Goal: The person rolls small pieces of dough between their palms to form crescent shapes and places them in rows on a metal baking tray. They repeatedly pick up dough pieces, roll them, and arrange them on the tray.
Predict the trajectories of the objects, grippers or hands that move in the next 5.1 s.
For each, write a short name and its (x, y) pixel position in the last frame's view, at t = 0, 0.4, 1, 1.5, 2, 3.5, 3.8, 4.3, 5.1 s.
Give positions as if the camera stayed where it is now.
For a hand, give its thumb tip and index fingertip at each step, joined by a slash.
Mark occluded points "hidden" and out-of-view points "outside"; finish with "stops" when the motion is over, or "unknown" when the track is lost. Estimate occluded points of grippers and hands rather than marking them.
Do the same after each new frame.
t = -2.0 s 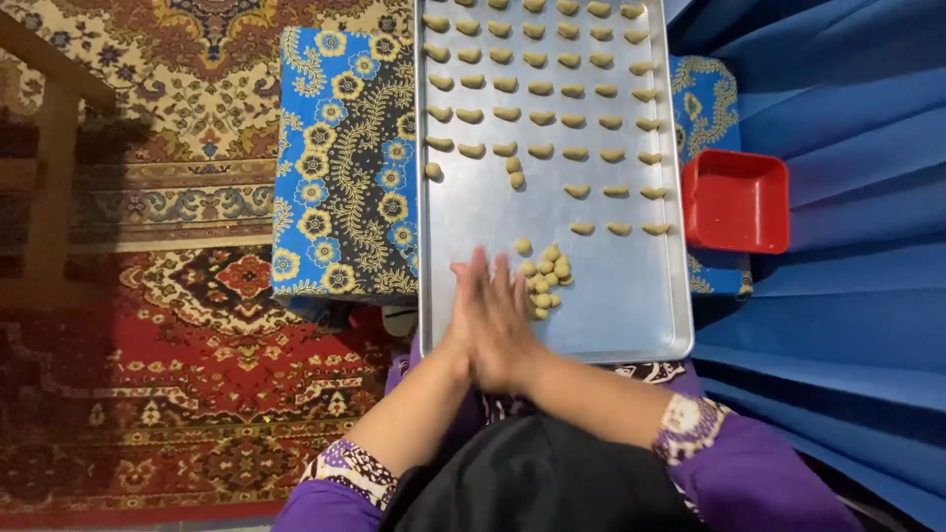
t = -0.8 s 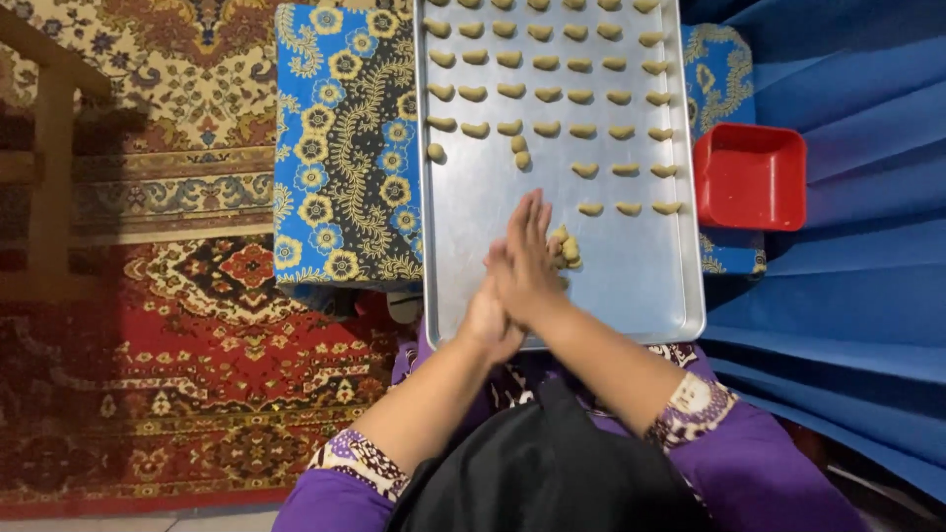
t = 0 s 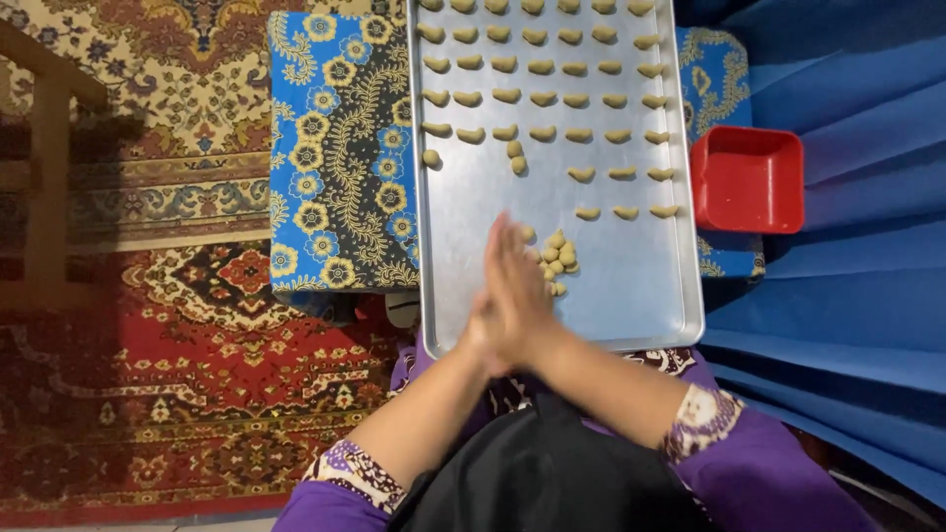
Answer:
left hand: (469, 262)/(515, 244) (472, 252)/(526, 243) (459, 248)/(534, 249) (453, 256)/(536, 250) (456, 256)/(545, 250) (455, 261)/(547, 257) (435, 251)/(524, 236) (450, 242)/(538, 221) (448, 253)/(530, 235)
right hand: (465, 302)/(495, 229) (448, 347)/(486, 248) (486, 306)/(509, 216) (476, 288)/(516, 207) (438, 363)/(471, 260) (483, 280)/(532, 205) (469, 344)/(495, 259) (475, 321)/(524, 236) (475, 349)/(505, 256)

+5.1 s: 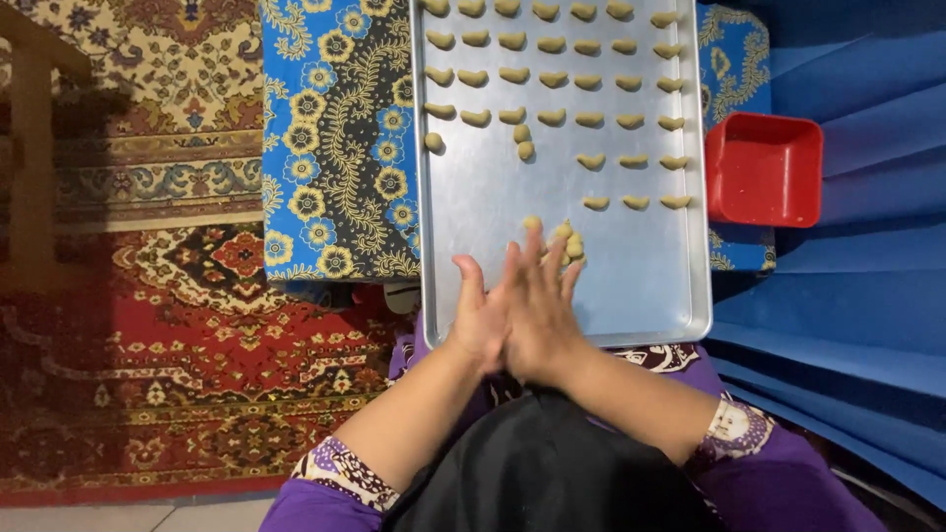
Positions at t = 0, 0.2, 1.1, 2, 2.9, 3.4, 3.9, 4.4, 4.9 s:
left hand: (453, 248)/(538, 229) (471, 254)/(564, 258) (474, 255)/(560, 245) (487, 263)/(581, 248) (476, 255)/(579, 262) (481, 269)/(564, 267) (470, 255)/(571, 256) (469, 266)/(546, 258) (462, 252)/(553, 249)
right hand: (479, 346)/(512, 251) (481, 275)/(543, 198) (494, 293)/(550, 210) (506, 295)/(553, 222) (497, 308)/(523, 230) (477, 343)/(494, 266) (464, 384)/(486, 282) (478, 382)/(491, 285) (487, 357)/(501, 272)

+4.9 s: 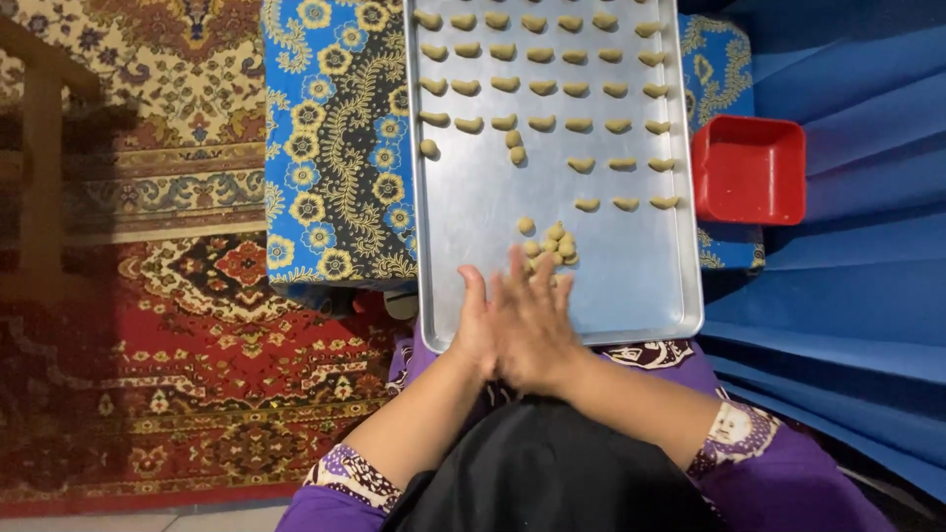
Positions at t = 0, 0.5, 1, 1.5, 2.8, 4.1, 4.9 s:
left hand: (457, 250)/(546, 247) (461, 244)/(555, 243) (462, 251)/(555, 249) (459, 243)/(544, 242) (448, 252)/(540, 244) (435, 257)/(518, 243) (432, 252)/(507, 214)
right hand: (483, 354)/(495, 270) (486, 336)/(514, 255) (490, 325)/(523, 245) (498, 316)/(536, 235) (495, 317)/(526, 230) (454, 382)/(454, 268) (455, 353)/(475, 250)

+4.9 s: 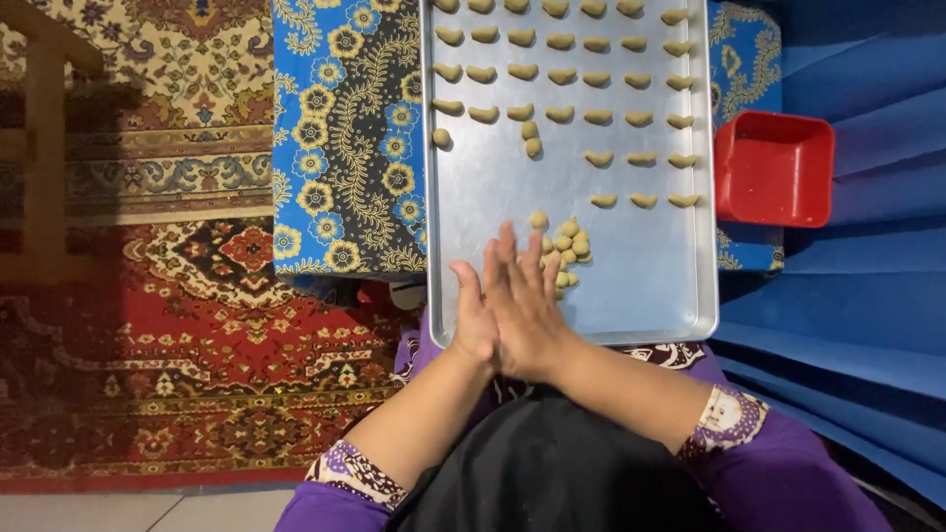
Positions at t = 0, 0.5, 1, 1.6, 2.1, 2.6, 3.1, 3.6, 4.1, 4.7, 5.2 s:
crescent-shaped dough piece: hidden (508, 301) hidden hidden (531, 247) (494, 226) (494, 218) (561, 161) stops
left hand: (446, 247)/(525, 209) (435, 261)/(494, 234) (512, 260)/(506, 230) (515, 268)/(498, 240) (486, 252)/(466, 243) (466, 246)/(454, 244) (467, 244)/(455, 245) (471, 250)/(463, 248) stops
right hand: (467, 352)/(491, 246) (505, 323)/(512, 286) (525, 300)/(522, 289) (529, 301)/(521, 292) (531, 249)/(540, 235) (505, 233)/(501, 215) (484, 231)/(509, 230) (569, 175)/(574, 162) (563, 167)/(566, 156) (560, 167)/(562, 154) (590, 175)/(598, 134)

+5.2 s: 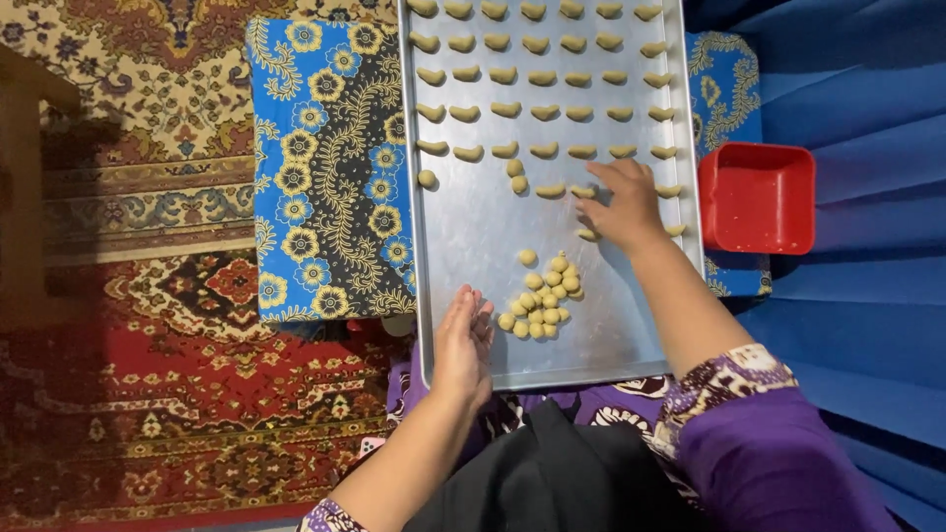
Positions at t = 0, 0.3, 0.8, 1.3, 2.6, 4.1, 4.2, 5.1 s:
small dough ball: (559, 263) (559, 263) (553, 265) (497, 346) hidden hidden hidden hidden
left hand: (465, 297)/(462, 288) (467, 295)/(465, 286) (477, 289)/(478, 280) (493, 286)/(515, 287) (444, 303)/(511, 266) (471, 283)/(517, 260) (495, 297)/(546, 283) (455, 307)/(540, 285)
right hand: (581, 207)/(587, 167) (579, 255)/(582, 248) (550, 269)/(559, 261) (491, 359)/(488, 339) (488, 312)/(524, 239) (488, 334)/(528, 252) (488, 310)/(539, 234) (471, 334)/(518, 255)

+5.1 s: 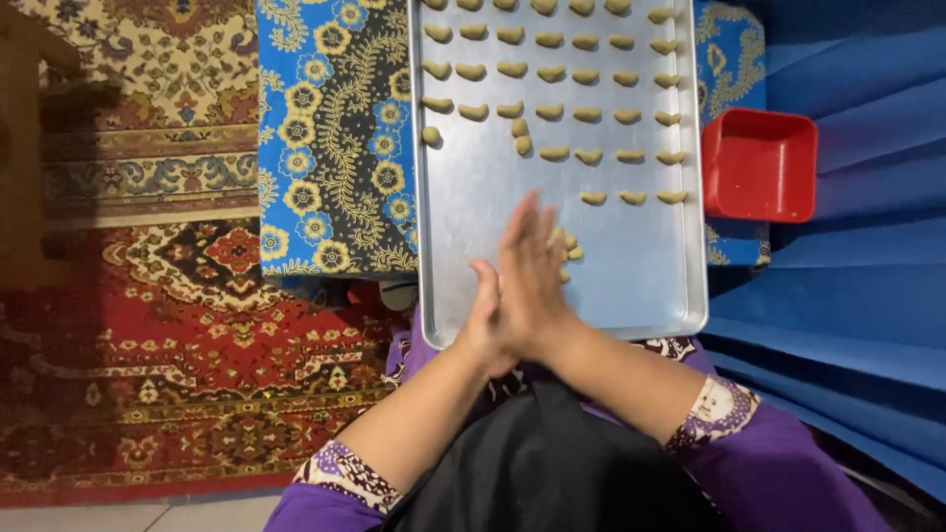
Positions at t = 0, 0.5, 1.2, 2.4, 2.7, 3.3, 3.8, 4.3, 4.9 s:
left hand: (458, 256)/(542, 240) (470, 251)/(516, 236) (477, 246)/(549, 234) (464, 249)/(532, 229) (472, 265)/(535, 254) (556, 294)/(628, 291) (520, 298)/(602, 296) (495, 258)/(562, 235) (469, 256)/(540, 244)
right hand: (473, 286)/(521, 208) (476, 303)/(519, 229) (488, 276)/(545, 202) (508, 300)/(546, 216) (480, 379)/(512, 273) (566, 333)/(630, 252) (517, 382)/(567, 272) (496, 408)/(519, 296) (501, 296)/(545, 220)

